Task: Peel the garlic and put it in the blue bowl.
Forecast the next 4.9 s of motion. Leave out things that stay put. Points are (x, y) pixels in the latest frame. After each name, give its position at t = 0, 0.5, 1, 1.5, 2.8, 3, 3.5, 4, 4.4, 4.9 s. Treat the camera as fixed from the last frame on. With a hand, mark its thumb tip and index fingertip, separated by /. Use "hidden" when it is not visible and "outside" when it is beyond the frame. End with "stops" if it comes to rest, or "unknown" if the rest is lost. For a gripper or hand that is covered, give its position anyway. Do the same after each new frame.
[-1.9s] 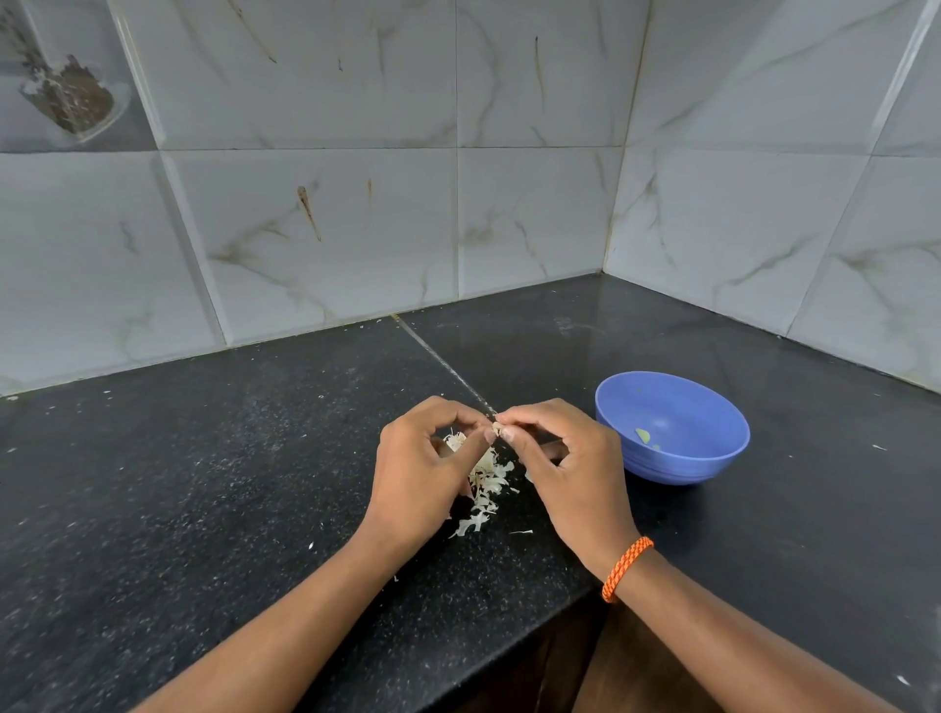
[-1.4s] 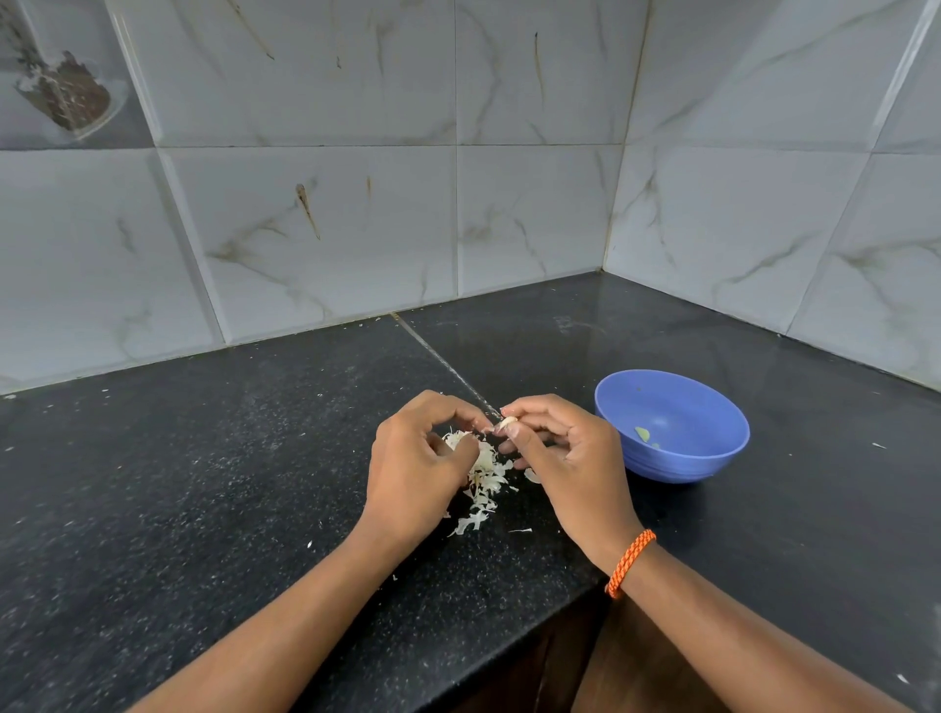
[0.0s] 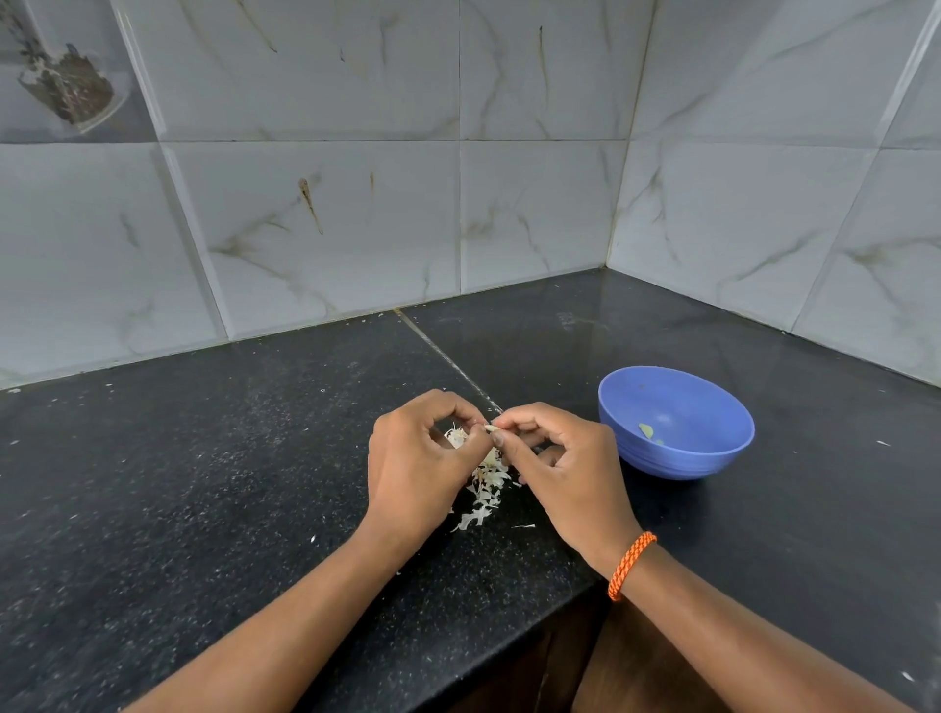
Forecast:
left hand: (483, 425)/(484, 431) (487, 424)/(482, 434) (475, 424)/(495, 422) (490, 421)/(488, 428) (493, 420)/(492, 431) (485, 420)/(495, 429) (491, 425)/(475, 395) (496, 425)/(477, 392) (499, 428)/(476, 389) (498, 437)/(472, 391)
right hand: (499, 435)/(496, 424) (508, 432)/(500, 420) (518, 424)/(509, 412) (516, 428)/(515, 415) (508, 428)/(511, 397) (519, 426)/(519, 396) (517, 427)/(524, 396) (507, 438)/(514, 401) (510, 429)/(513, 394) (507, 435)/(518, 395)

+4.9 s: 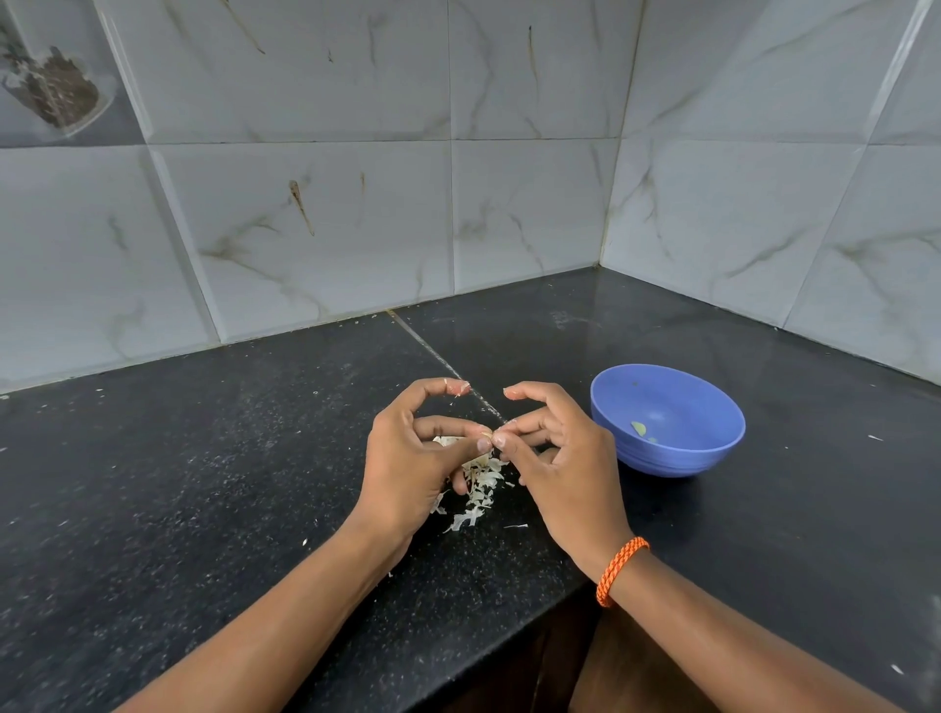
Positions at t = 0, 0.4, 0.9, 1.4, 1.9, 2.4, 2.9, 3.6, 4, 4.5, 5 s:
small garlic clove: (493, 437) (491, 436) (490, 431) (521, 380) (616, 388) hidden hidden hidden hidden hidden hidden
left hand: (490, 437)/(463, 392) (491, 434)/(460, 391) (491, 435)/(462, 390) (473, 427)/(457, 390) (466, 422)/(460, 404) (460, 408)/(463, 430) (442, 440)/(449, 419) (447, 417)/(457, 413) (501, 495)/(476, 488) (476, 570)/(474, 555) (476, 550)/(469, 526)
right hand: (498, 435)/(510, 395) (495, 436)/(511, 391) (504, 432)/(516, 384) (538, 379)/(537, 340) (631, 374)/(623, 362) (643, 373)/(605, 370) (487, 457)/(471, 455) (484, 420)/(478, 423) (508, 453)/(505, 438) (501, 469)/(493, 452) (516, 448)/(502, 439)

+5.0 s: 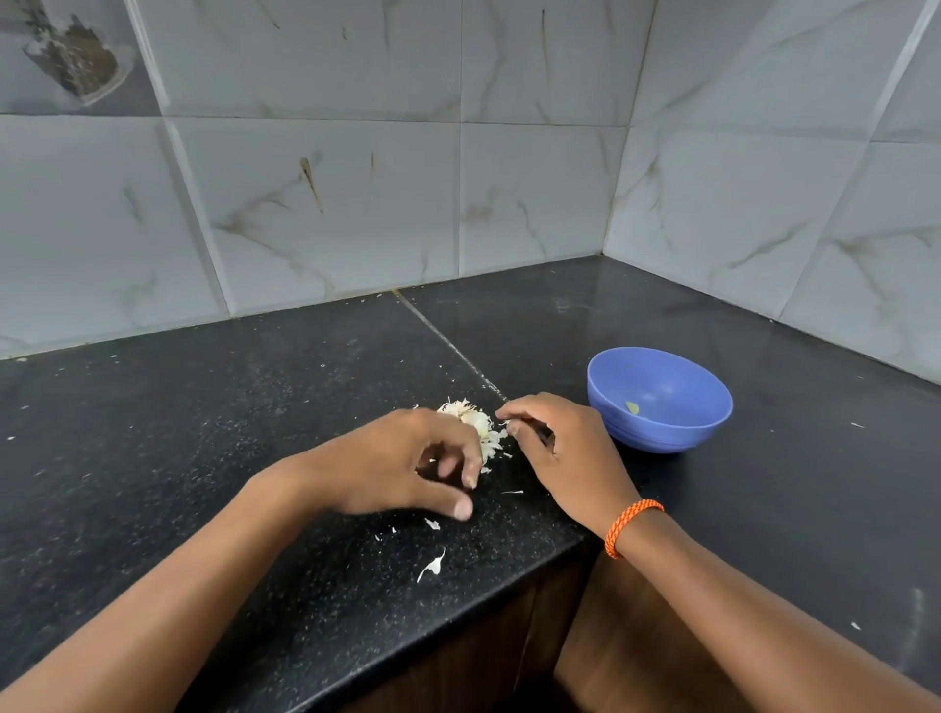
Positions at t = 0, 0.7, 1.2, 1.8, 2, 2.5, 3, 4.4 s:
left hand: (474, 510)/(468, 489) (462, 417)/(466, 422) (486, 399)/(498, 399) (476, 395)/(489, 394) (472, 395)/(490, 388) (472, 396)/(490, 384) (507, 411)/(500, 402) (500, 405)/(510, 407)
right hand: (514, 421)/(501, 413) (528, 416)/(506, 404) (523, 409)/(513, 409) (526, 420)/(512, 416) (530, 392)/(518, 405) (530, 451)/(516, 451) (510, 403)/(500, 377) (512, 403)/(523, 414)

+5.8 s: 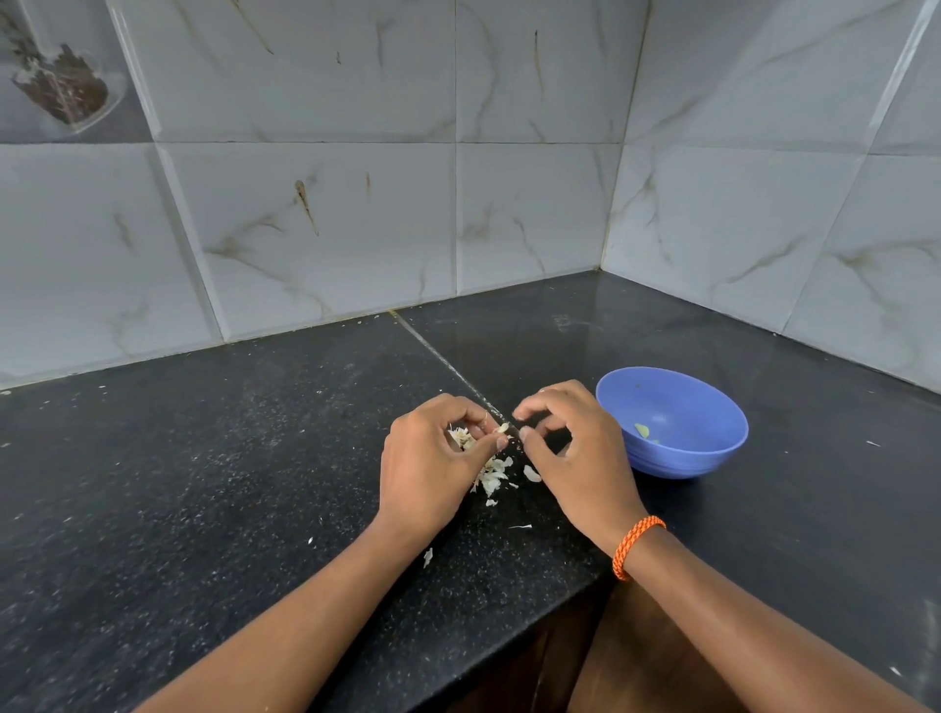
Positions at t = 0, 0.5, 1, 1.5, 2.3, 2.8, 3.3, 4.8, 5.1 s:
left hand: (505, 433)/(496, 433) (505, 433)/(498, 427) (496, 423)/(500, 430) (493, 422)/(497, 431) (493, 423)/(495, 433) (497, 431)/(497, 398) (500, 423)/(482, 392) (499, 417)/(468, 392) (500, 430)/(479, 385)
right hand: (525, 432)/(517, 422) (515, 429)/(507, 430) (514, 425)/(509, 428) (511, 430)/(505, 423) (512, 434)/(509, 425) (507, 436)/(522, 415) (507, 434)/(523, 403) (514, 429)/(519, 386) (513, 428)/(522, 389)

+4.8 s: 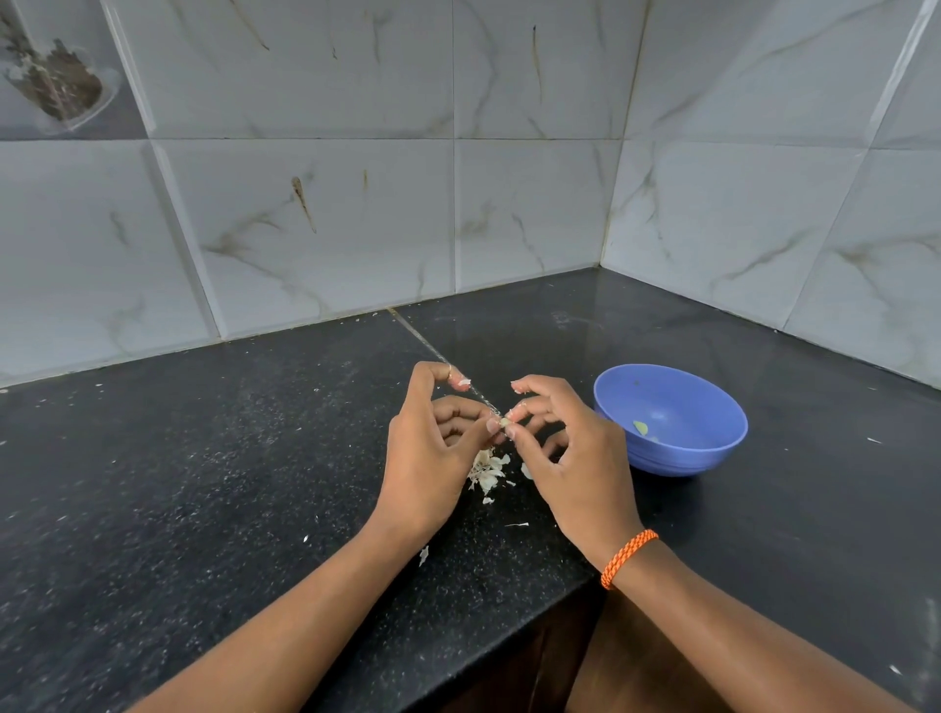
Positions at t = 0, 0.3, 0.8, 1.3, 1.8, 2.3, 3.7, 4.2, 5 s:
left hand: (495, 415)/(464, 389) (497, 427)/(475, 383) (509, 429)/(477, 384) (509, 427)/(475, 389) (508, 425)/(476, 390) (502, 424)/(481, 381) (502, 433)/(476, 368) (497, 428)/(482, 367) (504, 431)/(489, 371)
right hand: (511, 427)/(515, 384) (510, 426)/(519, 386) (507, 428)/(507, 387) (517, 424)/(515, 382) (516, 421)/(531, 391) (506, 425)/(522, 374) (536, 411)/(529, 371) (502, 429)/(533, 370) (509, 432)/(522, 390)

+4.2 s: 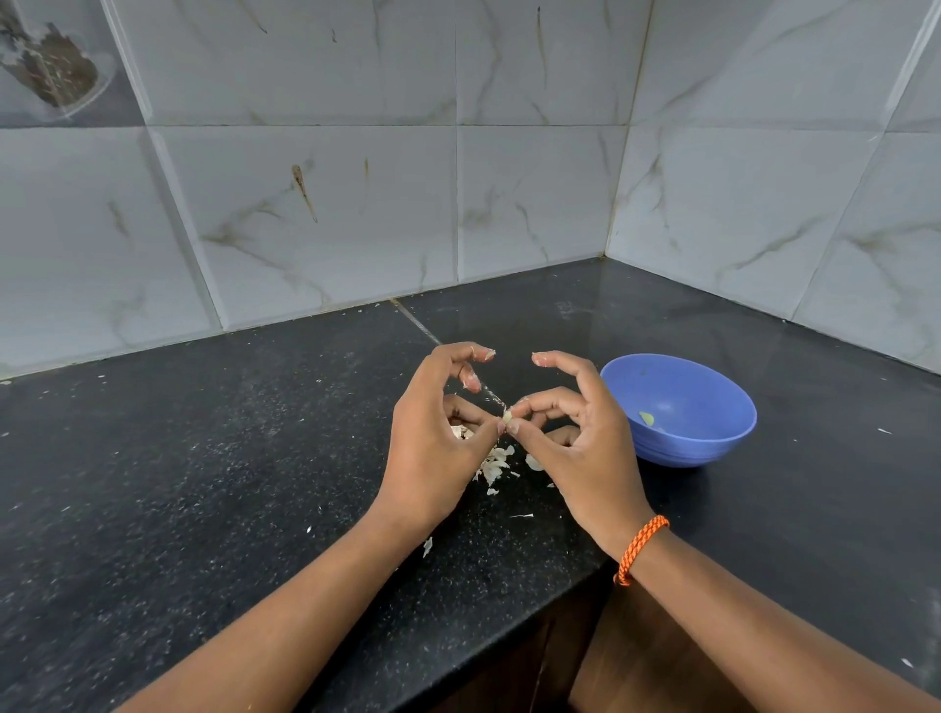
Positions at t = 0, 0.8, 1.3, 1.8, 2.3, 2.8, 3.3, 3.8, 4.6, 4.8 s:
garlic clove with papery skin: (507, 418) (513, 419) (518, 416) (519, 418) (509, 411) (505, 408) (497, 412) (494, 412) stops
left hand: (501, 419)/(486, 356) (508, 422)/(493, 360) (516, 423)/(499, 366) (520, 417)/(499, 367) (503, 408)/(486, 366) (493, 408)/(476, 375) (490, 411)/(475, 380) stops
right hand: (506, 420)/(538, 360) (513, 423)/(527, 380) (518, 416)/(536, 372) (513, 414)/(535, 372) (521, 414)/(538, 367) (548, 400)/(536, 367) (519, 429)/(520, 367) (512, 415)/(522, 386) (504, 416)/(511, 389) (517, 401)/(508, 382)

